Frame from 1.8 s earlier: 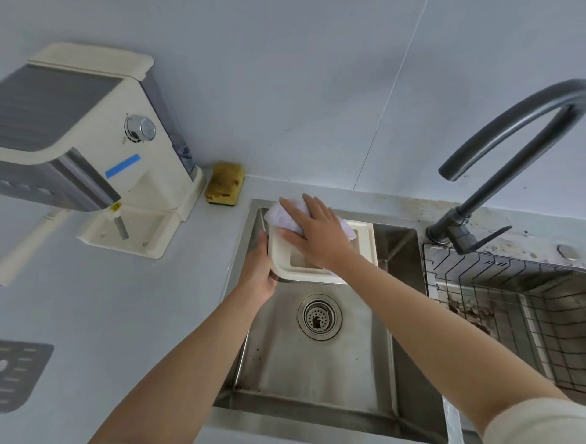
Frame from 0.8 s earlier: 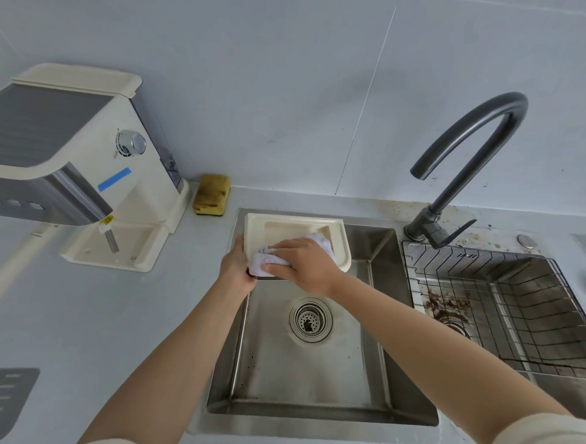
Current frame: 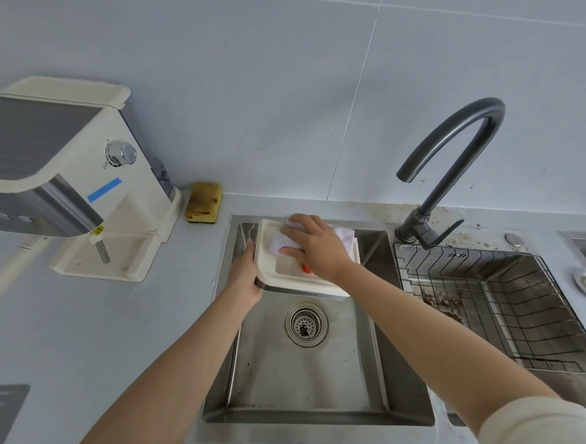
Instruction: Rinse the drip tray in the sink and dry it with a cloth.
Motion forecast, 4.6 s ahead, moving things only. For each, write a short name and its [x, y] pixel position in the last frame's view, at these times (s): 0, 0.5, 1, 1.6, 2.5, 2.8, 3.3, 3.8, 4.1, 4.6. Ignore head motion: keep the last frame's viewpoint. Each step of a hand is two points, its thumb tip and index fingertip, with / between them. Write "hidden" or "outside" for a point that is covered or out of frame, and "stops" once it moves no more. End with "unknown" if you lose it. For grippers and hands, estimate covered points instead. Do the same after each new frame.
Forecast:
cream plastic drip tray: [305, 259] [302, 260] [306, 258] [296, 255] [282, 252] [284, 248] [295, 250] [295, 249] [289, 244] [278, 237]
pale lilac cloth: [309, 240] [310, 249] [313, 248] [310, 242] [323, 257] [353, 222] [310, 224] [309, 226] [327, 230] [329, 245]
left hand: [253, 239]/[268, 247] [250, 242]/[264, 249] [254, 241]/[267, 248] [248, 240]/[258, 246] [233, 239]/[244, 242] [232, 237]/[244, 238] [246, 227]/[256, 233] [246, 228]/[253, 233] [239, 227]/[247, 231] [230, 225]/[238, 227]
right hand: [282, 249]/[285, 240] [277, 254]/[280, 253] [280, 251]/[283, 249] [298, 233]/[311, 243] [312, 240]/[326, 259] [353, 193]/[358, 216] [290, 235]/[282, 209] [301, 225]/[294, 203] [317, 218]/[315, 202] [320, 227]/[318, 224]

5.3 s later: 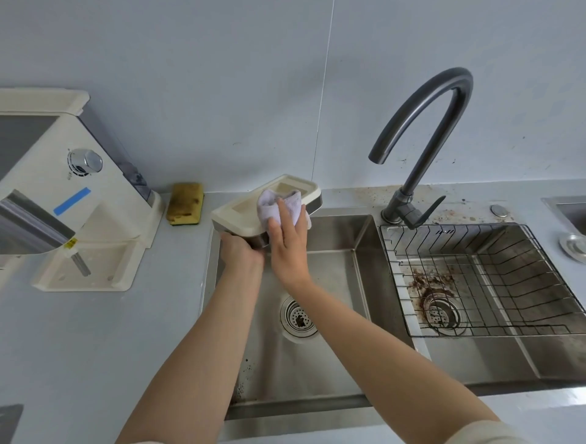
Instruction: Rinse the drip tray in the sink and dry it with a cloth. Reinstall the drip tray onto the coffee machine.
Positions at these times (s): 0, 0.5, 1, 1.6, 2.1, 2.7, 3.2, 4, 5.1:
cream plastic drip tray: [261, 211] [267, 215] [239, 225] [252, 241] [250, 247] [249, 264] [249, 266] [250, 289] [114, 389]
pale lilac cloth: [281, 207] [292, 209] [299, 235] [314, 232] [317, 210] [296, 201] stops
left hand: [230, 225]/[251, 211] [229, 231]/[249, 219] [195, 231]/[205, 221] [199, 229]/[214, 228] [194, 242]/[210, 240] [193, 259]/[212, 257] [193, 262]/[209, 263] [176, 290]/[204, 293] [28, 379]/[23, 404]
right hand: [271, 217]/[275, 198] [283, 213]/[296, 193] [305, 206]/[302, 198] [306, 199]/[295, 209] [303, 192]/[303, 194] [277, 210]/[275, 192] [281, 213]/[282, 189] [285, 328]/[284, 268] outside/[149, 360]

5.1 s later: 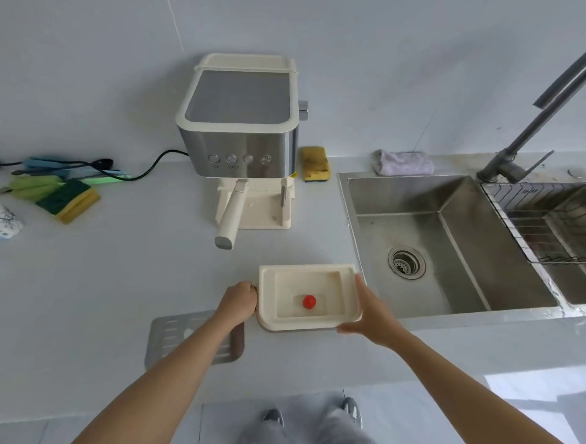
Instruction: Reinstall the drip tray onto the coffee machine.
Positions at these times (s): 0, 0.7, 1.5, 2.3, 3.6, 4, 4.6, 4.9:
cream plastic drip tray: [309, 298] [308, 311] stops
slotted metal drip grate: [190, 341] [190, 341] [205, 333] [198, 337] [310, 304] stops
left hand: [248, 286]/[252, 301] [243, 302]/[246, 320] [150, 349]/[140, 336] [146, 347]/[145, 344] [278, 303]/[258, 308] [279, 297]/[261, 300] [277, 299]/[258, 301] [279, 315]/[260, 297]
right hand: [334, 331]/[345, 270] [335, 346]/[354, 275] [207, 343]/[230, 327] [214, 340]/[225, 332] [337, 298]/[358, 297] [337, 296]/[356, 295] [336, 298]/[356, 294] [337, 314]/[350, 280]

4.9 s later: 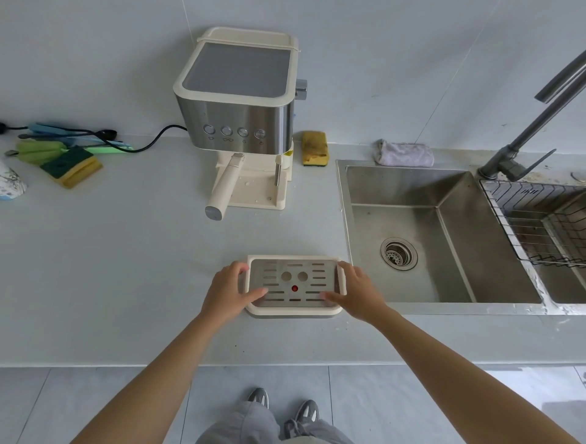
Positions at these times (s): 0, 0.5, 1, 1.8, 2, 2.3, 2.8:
cream plastic drip tray: [294, 287] [294, 285] [283, 272] [245, 208] [246, 203] [250, 197] [251, 196]
slotted metal drip grate: [294, 283] [294, 283] [283, 269] [244, 205] [246, 200] [249, 195] [252, 192]
left hand: [264, 289]/[248, 270] [272, 319]/[258, 264] [259, 310]/[247, 256] [220, 232]/[215, 189] [223, 223]/[219, 186] [225, 216]/[223, 182] [227, 210]/[225, 178]
right hand: [320, 292]/[336, 261] [316, 316]/[327, 261] [308, 300]/[314, 247] [258, 229]/[274, 190] [260, 223]/[275, 186] [263, 216]/[277, 182] [266, 211]/[278, 183]

